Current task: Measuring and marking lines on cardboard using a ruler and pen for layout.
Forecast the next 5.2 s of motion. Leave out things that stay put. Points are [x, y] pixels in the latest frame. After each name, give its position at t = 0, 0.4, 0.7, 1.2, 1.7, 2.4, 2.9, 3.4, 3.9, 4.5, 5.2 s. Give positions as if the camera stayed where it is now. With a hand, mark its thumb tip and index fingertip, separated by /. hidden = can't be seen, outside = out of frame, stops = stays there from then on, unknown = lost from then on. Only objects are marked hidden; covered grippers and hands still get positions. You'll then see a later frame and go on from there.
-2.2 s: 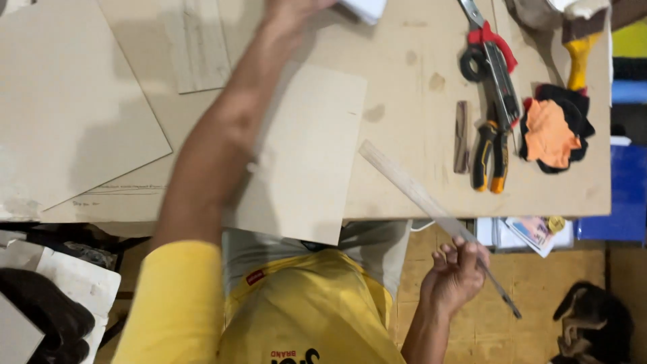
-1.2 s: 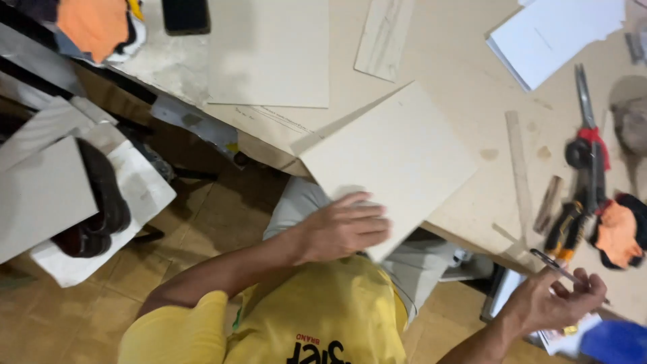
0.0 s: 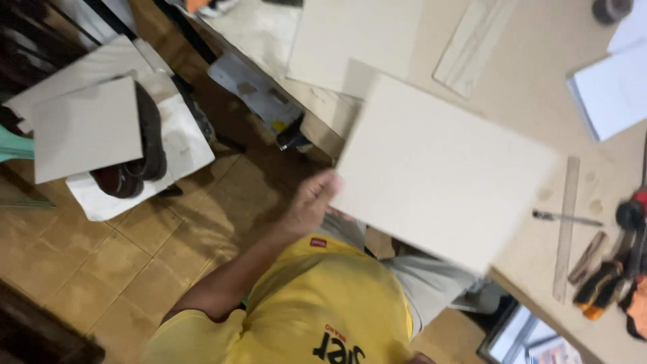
cardboard sheet with pen marks: [443, 170] [484, 243] [483, 245] hidden hidden [500, 192] [540, 215] [543, 211] [570, 221] [603, 312] [601, 310]
plain cardboard sheet: [354, 40] [354, 40] [355, 35] [385, 37] [435, 124] [434, 168] [456, 181] [441, 188] [459, 203] [455, 187] [405, 181]
left hand: [340, 182]/[354, 184] [368, 183]/[370, 179] [340, 84]/[284, 9] [339, 123]/[330, 115] [368, 180]/[363, 184] [377, 227]/[386, 212] [405, 183]/[412, 193] [403, 192]/[410, 202] [423, 207]/[435, 210] [399, 190]/[417, 179] [375, 179]/[387, 178]

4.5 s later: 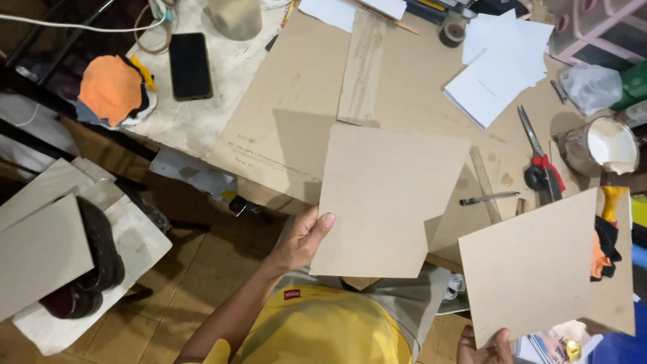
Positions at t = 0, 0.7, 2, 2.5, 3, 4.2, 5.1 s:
cardboard sheet with pen marks: [531, 265] [545, 269] [553, 275] [516, 258] [475, 239] [403, 167] [409, 168]
plain cardboard sheet: [386, 200] [348, 207] [354, 180] [356, 156] [351, 181] [352, 121] hidden
left hand: [331, 219]/[347, 204] [316, 215]/[324, 212] [289, 204]/[309, 191] [314, 199]/[322, 202] [312, 165]/[320, 164] [346, 157]/[332, 139] [344, 170]/[341, 158]
right hand: [504, 329]/[514, 311] [506, 335]/[512, 329] [510, 332]/[519, 319] unknown

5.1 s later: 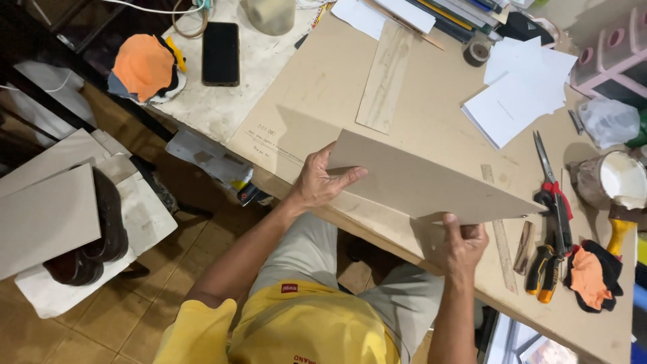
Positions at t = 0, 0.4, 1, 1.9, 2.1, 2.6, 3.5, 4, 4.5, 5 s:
cardboard sheet with pen marks: [425, 182] [398, 187] [406, 185] [506, 275] [490, 201] [446, 161] [565, 263] [539, 261] [551, 269] [447, 144]
narrow cardboard strip: [385, 76] [385, 76] [385, 76] [385, 76] [385, 76] [385, 76] [390, 73] [383, 155] [390, 160] [401, 106]
left hand: [362, 176]/[359, 163] [347, 188]/[346, 171] [339, 174]/[325, 151] [406, 250]/[409, 233] [401, 224]/[408, 208] [369, 175]/[370, 160] [389, 118]/[386, 111] [406, 234]/[396, 215] [381, 238]/[385, 223] [368, 177]/[373, 119]
right hand: [446, 214]/[454, 216] [433, 217]/[434, 226] [438, 226]/[441, 233] [594, 339]/[581, 338] [475, 263]/[475, 270] [435, 203]/[442, 220] [521, 309]/[520, 328] [500, 316]/[503, 343] [512, 321]/[515, 328] [433, 225]/[440, 236]

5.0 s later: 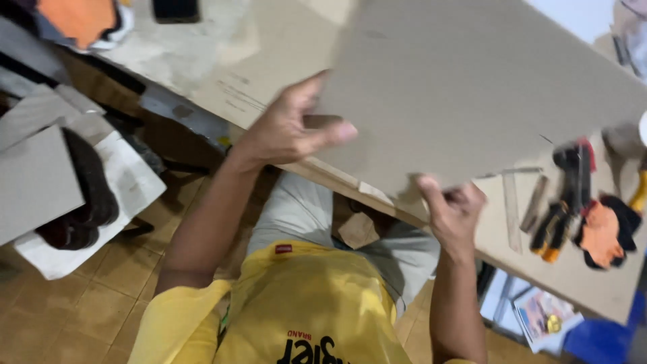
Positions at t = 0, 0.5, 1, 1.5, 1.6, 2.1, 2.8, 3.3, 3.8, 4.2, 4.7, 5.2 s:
cardboard sheet with pen marks: [455, 91] [298, 24] [310, 23] [331, 104] [332, 113] [336, 109] [352, 107] [365, 95] [362, 99] [365, 98] [364, 102] [358, 109]
left hand: [352, 140]/[357, 63] [243, 72]/[235, 44] [242, 71]/[225, 41] [266, 127]/[237, 71] [267, 140]/[238, 82] [278, 135]/[256, 79] [339, 66]/[358, 49] [350, 66]/[371, 51] [345, 75]/[345, 69] [351, 69]/[370, 52] [349, 68]/[369, 53] [315, 87]/[310, 46]
right hand: [434, 187]/[441, 198] [325, 83]/[334, 97] [329, 103]/[337, 120] [345, 186]/[357, 204] [347, 196]/[354, 209] [335, 201]/[345, 213] [351, 229]/[345, 220] [375, 158]/[375, 153] [317, 177]/[327, 157] [354, 146]/[362, 129] [358, 129]/[379, 100] [348, 133]/[370, 104]

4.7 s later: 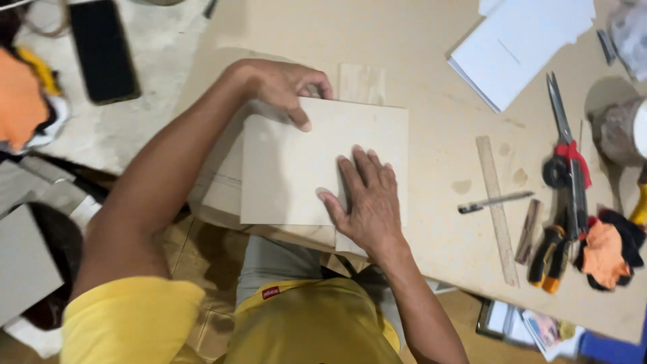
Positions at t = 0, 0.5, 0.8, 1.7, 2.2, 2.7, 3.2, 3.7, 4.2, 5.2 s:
cardboard sheet with pen marks: [326, 164] [327, 165] [325, 164] [316, 164] [303, 162] [298, 160] [318, 167] [326, 162] [330, 160] [317, 161]
left hand: [304, 130]/[326, 106] [271, 155]/[259, 113] [250, 185]/[227, 141] [245, 238]/[228, 224] [242, 228]/[230, 216] [228, 230]/[225, 210] [271, 143]/[266, 104] [292, 153]/[289, 93] [289, 148]/[282, 110] [323, 160]/[350, 142]
right hand: [322, 196]/[341, 160] [309, 208]/[332, 165] [315, 205]/[336, 162] [301, 205]/[327, 168] [302, 203]/[322, 165] [299, 200]/[320, 163] [308, 201]/[325, 165] [301, 200]/[316, 168] [288, 230]/[286, 222] [329, 198]/[337, 173]

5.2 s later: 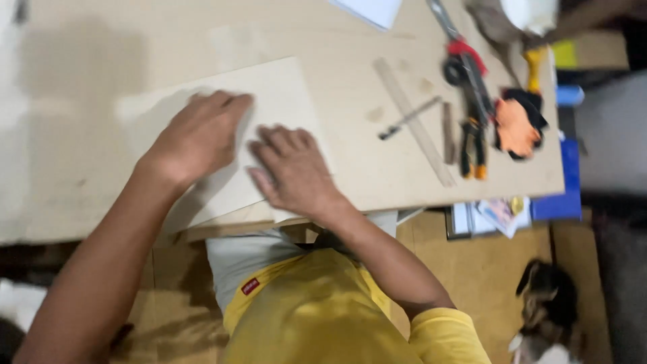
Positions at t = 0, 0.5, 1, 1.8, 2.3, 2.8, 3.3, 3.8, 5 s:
cardboard sheet with pen marks: [227, 142] [237, 143] [240, 137] stops
left hand: [227, 137]/[249, 108] [300, 161]/[266, 109] [295, 174]/[264, 108] [268, 183]/[247, 149] [23, 359]/outside outside [45, 353]/outside outside outside
right hand: [251, 173]/[250, 145] [336, 331]/[342, 297] [420, 304]/[437, 283] [275, 156]/[266, 146] [273, 156]/[272, 145] [273, 156]/[275, 146] [273, 156]/[274, 137] [270, 155]/[270, 137] [275, 157]/[273, 134]

